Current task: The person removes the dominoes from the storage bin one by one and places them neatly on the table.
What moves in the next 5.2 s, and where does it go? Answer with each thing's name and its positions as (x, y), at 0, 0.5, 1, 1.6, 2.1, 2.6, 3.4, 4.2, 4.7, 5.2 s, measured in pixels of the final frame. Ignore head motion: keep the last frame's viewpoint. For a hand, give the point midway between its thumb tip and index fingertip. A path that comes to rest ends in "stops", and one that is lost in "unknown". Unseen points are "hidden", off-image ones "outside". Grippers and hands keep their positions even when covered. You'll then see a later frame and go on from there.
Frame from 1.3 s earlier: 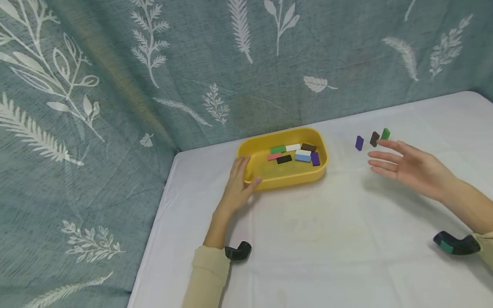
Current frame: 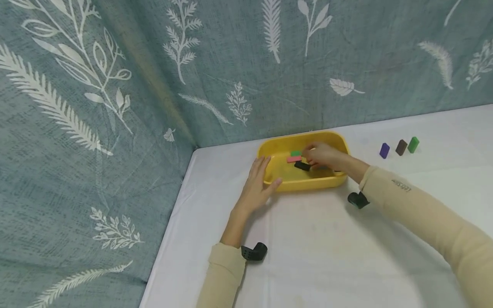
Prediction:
black domino: (303, 166) (287, 170) (268, 176) (268, 177) (268, 177) (273, 169) (282, 156) (362, 111) (441, 119) (434, 145)
right hand: (292, 152) (274, 160) (257, 168) (254, 171) (254, 171) (253, 172) (272, 149) (351, 102) (426, 106) (417, 134)

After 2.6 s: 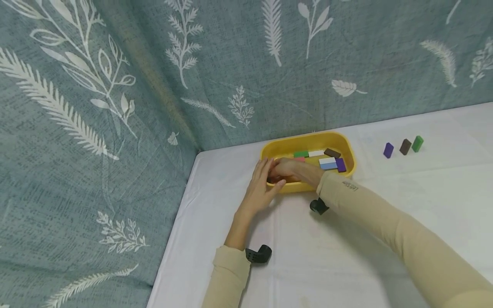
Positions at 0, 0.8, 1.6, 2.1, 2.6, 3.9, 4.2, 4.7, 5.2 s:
black domino: (276, 170) (285, 158) (364, 111) (444, 117) (438, 143) (400, 161) stops
right hand: (256, 174) (275, 150) (353, 103) (428, 104) (419, 133) (383, 158) (383, 159) (389, 155) (416, 158)

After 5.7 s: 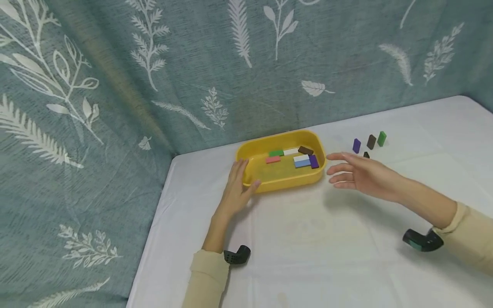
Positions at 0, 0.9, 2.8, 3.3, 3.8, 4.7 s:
pink domino: (273, 160) (270, 160) hidden hidden hidden (270, 140)
right hand: (321, 156) (265, 151) unknown

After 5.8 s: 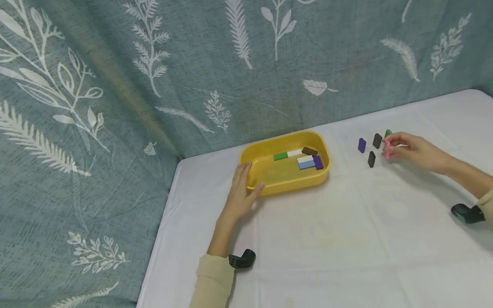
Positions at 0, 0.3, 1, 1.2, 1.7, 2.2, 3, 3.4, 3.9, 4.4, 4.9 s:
pink domino: (387, 149) (383, 155) stops
right hand: (372, 146) (369, 152) (368, 157) (368, 157) (368, 159) (370, 158) (369, 156) (373, 154) (391, 141) (330, 126) (303, 119)

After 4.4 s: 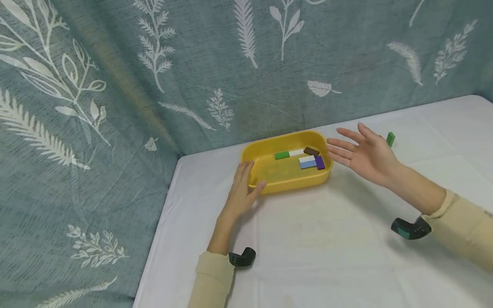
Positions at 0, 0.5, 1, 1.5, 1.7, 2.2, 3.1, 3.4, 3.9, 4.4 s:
green domino: (282, 155) (282, 155) (282, 155) (278, 157) (274, 158) (261, 164) hidden hidden hidden hidden
right hand: (334, 127) (306, 120) (283, 131) (273, 140) (270, 145) (253, 156) (240, 165) (236, 169) (237, 175) (237, 175)

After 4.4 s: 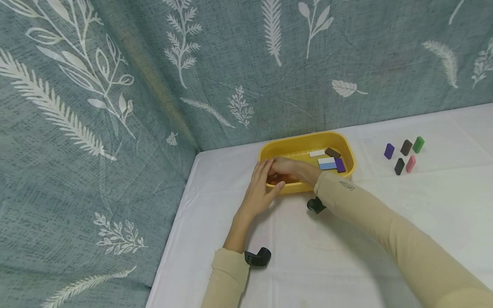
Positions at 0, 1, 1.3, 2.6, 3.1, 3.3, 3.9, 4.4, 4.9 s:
green domino: hidden (274, 168) (279, 165) (363, 123) (414, 126) (433, 137) (433, 159) (426, 160) (426, 162)
right hand: (254, 174) (262, 160) (268, 157) (345, 117) (395, 121) (411, 130) (412, 152) (407, 157) (407, 159)

